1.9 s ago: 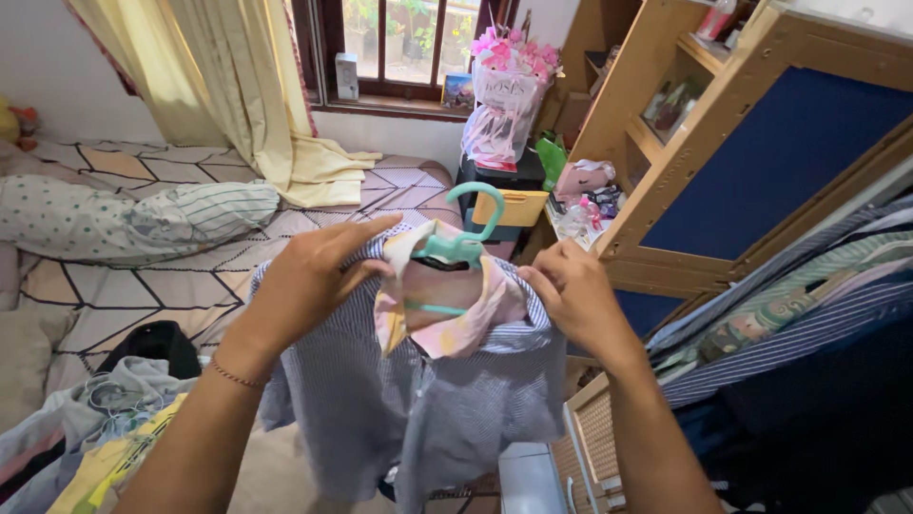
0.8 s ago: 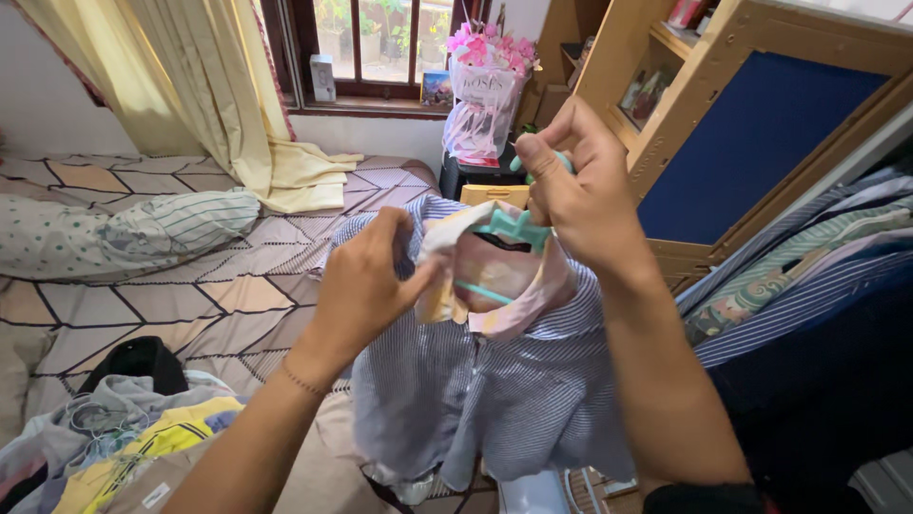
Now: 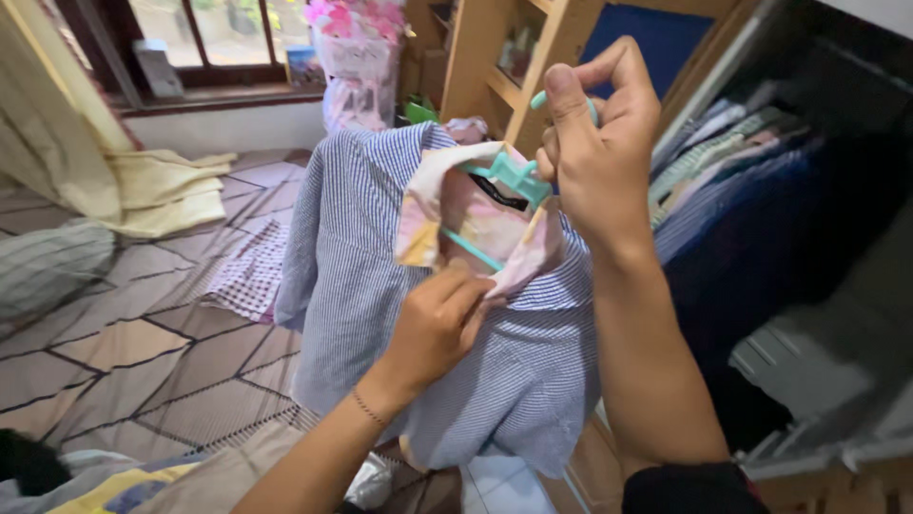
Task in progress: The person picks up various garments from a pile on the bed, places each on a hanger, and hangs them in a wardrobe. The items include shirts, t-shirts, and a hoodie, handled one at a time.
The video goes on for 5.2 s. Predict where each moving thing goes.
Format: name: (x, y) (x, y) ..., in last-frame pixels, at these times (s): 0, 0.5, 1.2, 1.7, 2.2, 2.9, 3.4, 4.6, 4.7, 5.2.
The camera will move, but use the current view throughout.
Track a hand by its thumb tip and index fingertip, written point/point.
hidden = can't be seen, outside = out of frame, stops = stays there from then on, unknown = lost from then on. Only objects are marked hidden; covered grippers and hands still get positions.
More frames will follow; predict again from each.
blue striped shirt with pink collar on a teal hanger: (454, 314) (496, 336) (629, 382) (756, 392) (819, 352) (821, 282) (791, 279) (766, 264) (765, 264) (782, 264)
left hand: (491, 303)/(489, 287) (473, 234)/(453, 202) (673, 245)/(670, 243) (853, 266)/(876, 250) (855, 273)/(877, 264) (901, 209)/outside (854, 194)/(910, 160) (843, 183)/(888, 153) stops
right hand: (561, 76)/(581, 95) (611, 141)/(633, 154) (767, 391)/(774, 378) (907, 441)/(906, 392) outside (901, 193)/(909, 186) (876, 183)/(877, 185) (777, 293)/(764, 308) (774, 294)/(759, 308) (727, 364)/(718, 381)

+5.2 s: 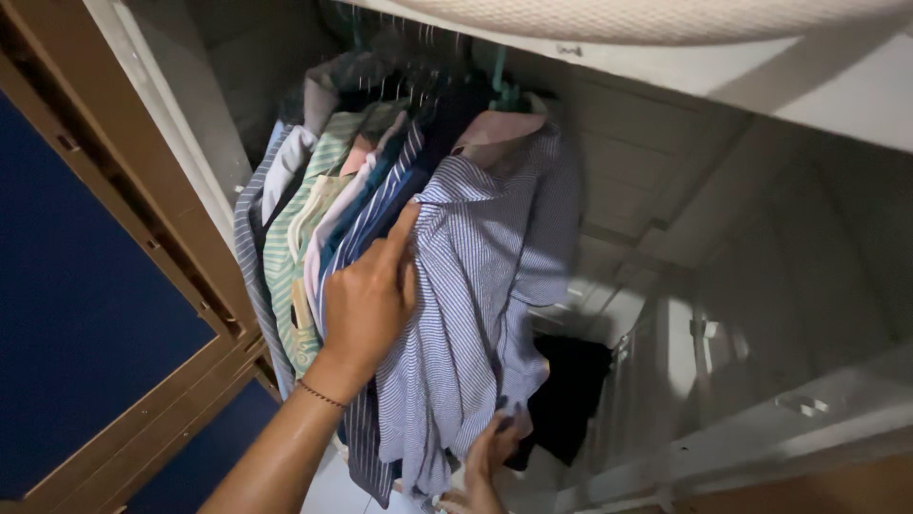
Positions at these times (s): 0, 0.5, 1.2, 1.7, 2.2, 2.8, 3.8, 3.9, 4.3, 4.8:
blue striped shirt with pink collar on a teal hanger: (468, 293) (476, 286) (473, 294) (467, 279) (441, 386) stops
left hand: (407, 259)/(414, 203) (415, 259)/(417, 206) (415, 264)/(418, 213) (384, 406)/(407, 361) outside outside outside unknown
right hand: (502, 409)/(509, 420) (497, 351)/(519, 361) (445, 300)/(455, 303) (451, 380)/(478, 368) outside outside outside outside unknown

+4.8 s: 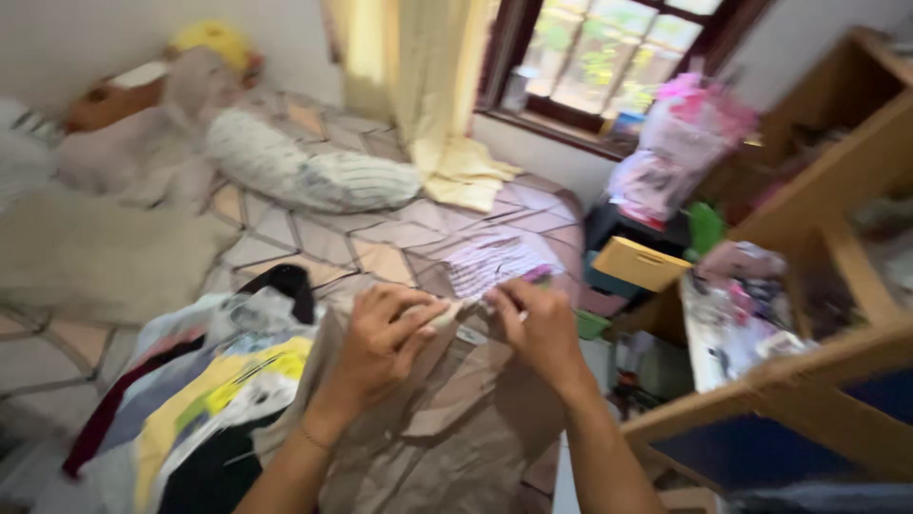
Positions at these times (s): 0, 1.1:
beige button shirt on a wire hanger: (442, 425) (582, 362)
left hand: (428, 330)/(438, 305) (585, 233)/(564, 206)
right hand: (490, 293)/(494, 289) (727, 180)/(721, 199)

